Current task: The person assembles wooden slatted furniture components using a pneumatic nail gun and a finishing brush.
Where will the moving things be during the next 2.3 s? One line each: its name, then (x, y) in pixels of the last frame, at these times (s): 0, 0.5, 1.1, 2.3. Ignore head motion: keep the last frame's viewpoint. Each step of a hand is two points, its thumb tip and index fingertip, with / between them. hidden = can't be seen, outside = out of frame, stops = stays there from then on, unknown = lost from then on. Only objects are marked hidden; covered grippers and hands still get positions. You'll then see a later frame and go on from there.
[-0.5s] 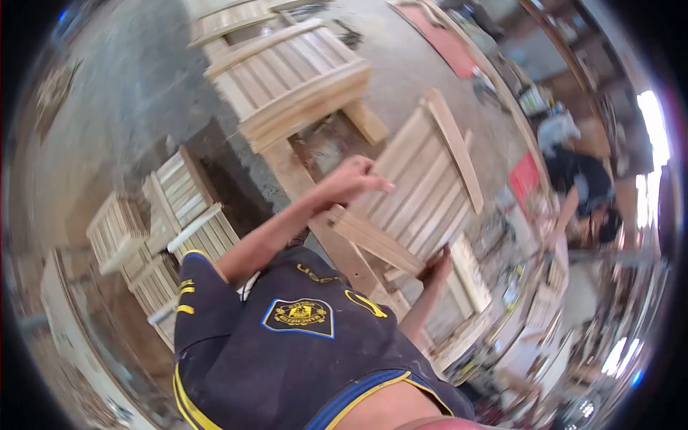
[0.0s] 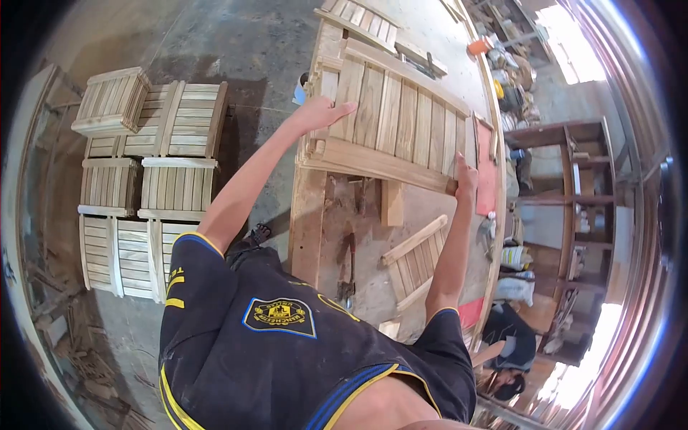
slatted wooden panel: (396, 118) (374, 114) (375, 120) (386, 118)
left hand: (357, 106)/(326, 124) (323, 154)/(311, 136) (327, 157)/(318, 136) (395, 266)/(403, 243)
right hand: (458, 155)/(455, 165) (433, 176)/(439, 167) (427, 175)/(441, 162) (358, 326)/(357, 323)

